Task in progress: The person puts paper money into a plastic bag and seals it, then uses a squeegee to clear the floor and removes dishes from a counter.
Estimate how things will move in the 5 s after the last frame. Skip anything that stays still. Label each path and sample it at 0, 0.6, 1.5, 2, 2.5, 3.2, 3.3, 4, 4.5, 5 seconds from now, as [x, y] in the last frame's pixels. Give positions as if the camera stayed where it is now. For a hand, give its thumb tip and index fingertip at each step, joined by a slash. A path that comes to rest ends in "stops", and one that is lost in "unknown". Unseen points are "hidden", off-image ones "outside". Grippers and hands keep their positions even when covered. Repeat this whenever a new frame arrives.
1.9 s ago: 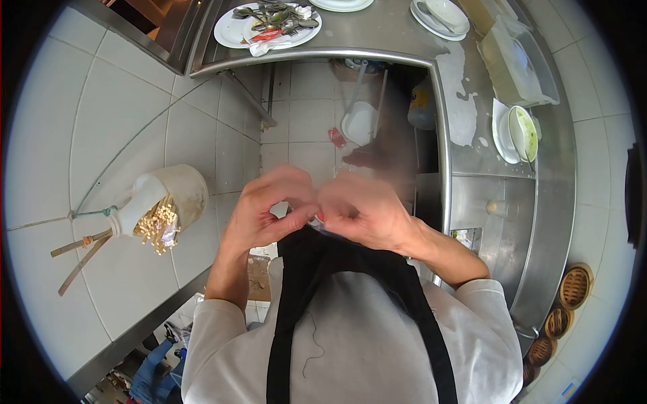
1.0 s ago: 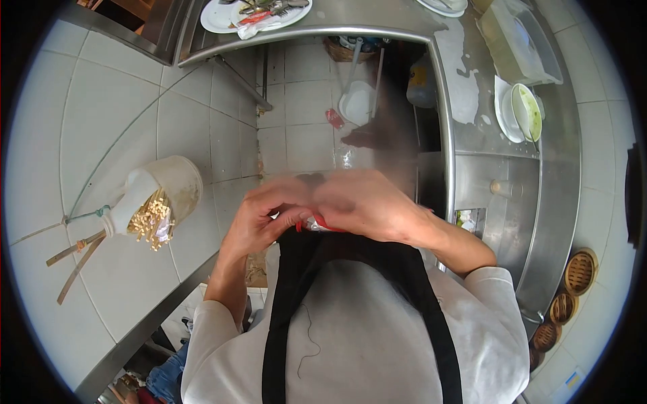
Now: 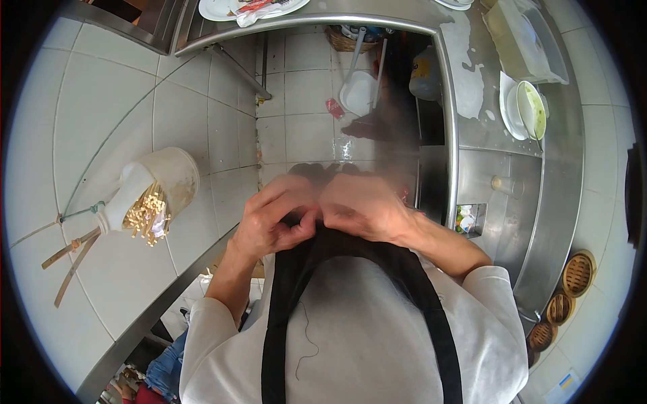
left hand: [307, 211]/[310, 204] [302, 213]/[306, 199] [304, 214]/[307, 202] [298, 216]/[301, 204] [299, 208]/[300, 197] [295, 200]/[296, 189] [294, 201]/[295, 187] [292, 203]/[293, 193] [294, 209]/[296, 197] [297, 204]/[303, 191]
right hand: [330, 209]/[330, 204] [324, 209]/[322, 203] [325, 218]/[323, 210] [322, 207]/[318, 197] [320, 207]/[312, 201] [315, 196]/[310, 191] [315, 197]/[311, 193] [315, 196]/[309, 192] [311, 199]/[309, 205] [318, 194]/[315, 204]

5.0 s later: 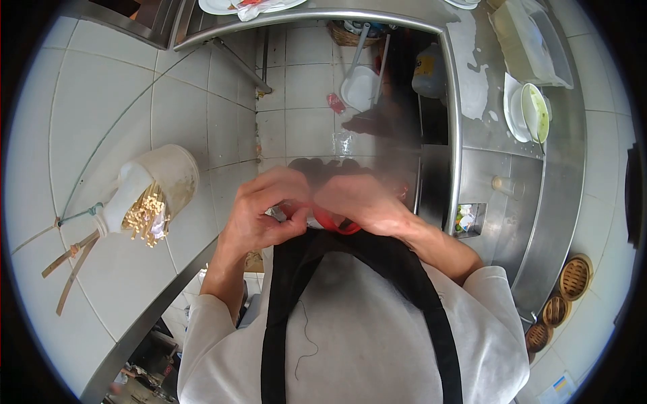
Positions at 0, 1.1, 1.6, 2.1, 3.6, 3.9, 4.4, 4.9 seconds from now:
clear plastic bag with red zipper: [325, 220] [319, 222] [327, 235] [337, 200] [339, 192] [334, 192] stops
left hand: [301, 208]/[307, 196] [300, 214]/[306, 203] [307, 226]/[315, 217] [303, 230]/[309, 220] [311, 237]/[314, 227] [308, 238]/[312, 230] [317, 232]/[320, 224] [317, 232]/[321, 224]
right hand: [322, 198]/[319, 208] [327, 214]/[319, 205] [332, 220]/[326, 217] [327, 229]/[323, 221] [337, 241]/[334, 229] [344, 247]/[331, 234] [347, 241]/[331, 225] [344, 230]/[336, 220]

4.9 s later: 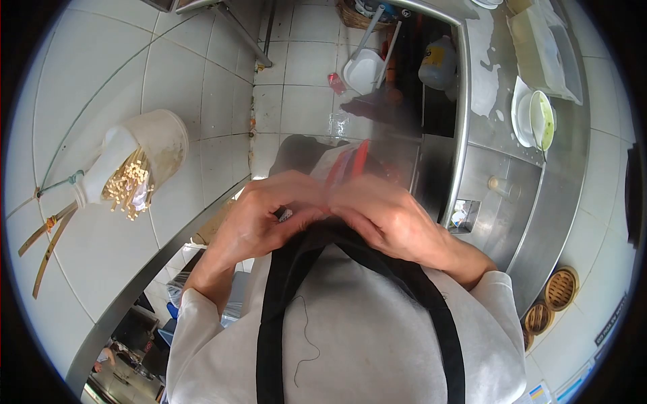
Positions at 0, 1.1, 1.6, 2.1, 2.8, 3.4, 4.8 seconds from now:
clear plastic bag with red zipper: [342, 167] [334, 164] [336, 161] [332, 156] [332, 146] [347, 146] [342, 142]
left hand: [316, 213]/[322, 204] [311, 202]/[317, 192] [308, 198]/[315, 185] [304, 189]/[308, 180] [307, 180]/[301, 163] [315, 183]/[309, 168] [311, 184]/[295, 162]
right hand: [346, 214]/[340, 202] [342, 207]/[336, 192] [344, 197]/[338, 185] [339, 184]/[338, 172] [336, 184]/[341, 169] [342, 181]/[343, 170] [340, 179]/[339, 166]

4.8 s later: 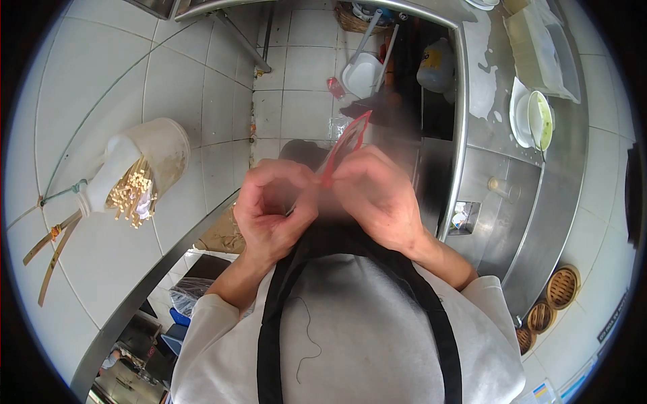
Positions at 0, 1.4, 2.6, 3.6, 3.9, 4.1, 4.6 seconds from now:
clear plastic bag with red zipper: [342, 151] [344, 206] [336, 225] [335, 230] [343, 212] [337, 223] [329, 232]
left hand: [312, 192]/[297, 172] [349, 191]/[349, 177] [321, 216]/[333, 208] [339, 216]/[334, 203] [347, 205]/[338, 193] [338, 196]/[341, 187] [344, 216]/[339, 205]
right hand: [340, 188]/[339, 175] [369, 195]/[372, 177] [369, 218]/[363, 203] [368, 220]/[364, 205] [365, 214]/[362, 202] [367, 209]/[369, 194] [377, 222]/[368, 212]

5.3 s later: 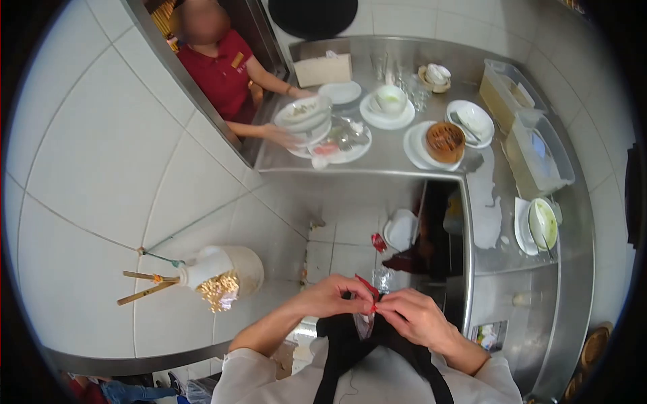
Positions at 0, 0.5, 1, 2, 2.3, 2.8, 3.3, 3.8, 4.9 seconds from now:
clear plastic bag with red zipper: [365, 313] [362, 320] [372, 316] [375, 318] [375, 324] [373, 330] [378, 327] [376, 329] [374, 336]
left hand: [369, 311]/[372, 307] [369, 311]/[371, 306] [372, 306]/[373, 302] [376, 310]/[377, 295] [378, 312]/[375, 292] [382, 319]/[376, 297] [385, 317]/[380, 299] [380, 318]/[377, 298] [380, 328]/[384, 306]
right hand: [386, 315]/[382, 306] [385, 316]/[382, 307] [390, 311]/[388, 303] [392, 314]/[390, 306] [394, 318]/[392, 310] [398, 325]/[394, 318] [397, 323]/[397, 314] [392, 324]/[390, 316] [393, 329]/[390, 324]

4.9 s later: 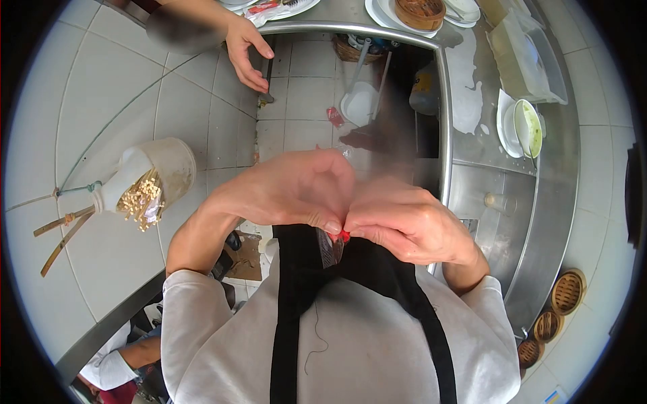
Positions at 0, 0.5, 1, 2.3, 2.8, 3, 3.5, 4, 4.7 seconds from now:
clear plastic bag with red zipper: [332, 244] [334, 233] [340, 223] [328, 223] [324, 211] [328, 170] [286, 118] [247, 106] [231, 73]
purple banknote: hidden hidden hidden hidden hidden hidden [307, 127] [323, 88] [371, 190]
left hand: [340, 230]/[343, 193] [345, 217]/[337, 179] [340, 217]/[335, 183] [337, 235]/[321, 190] [329, 233]/[331, 191] [301, 197]/[301, 179] [236, 142]/[235, 129] [204, 119]/[207, 106] [213, 76]/[204, 62]
right hand: [360, 232]/[354, 225] [363, 224]/[360, 215] [364, 222]/[360, 212] [343, 210]/[341, 205] [339, 190]/[329, 187] [333, 177]/[321, 171] [313, 136]/[312, 128] [348, 76]/[329, 56] [378, 157]/[370, 141]

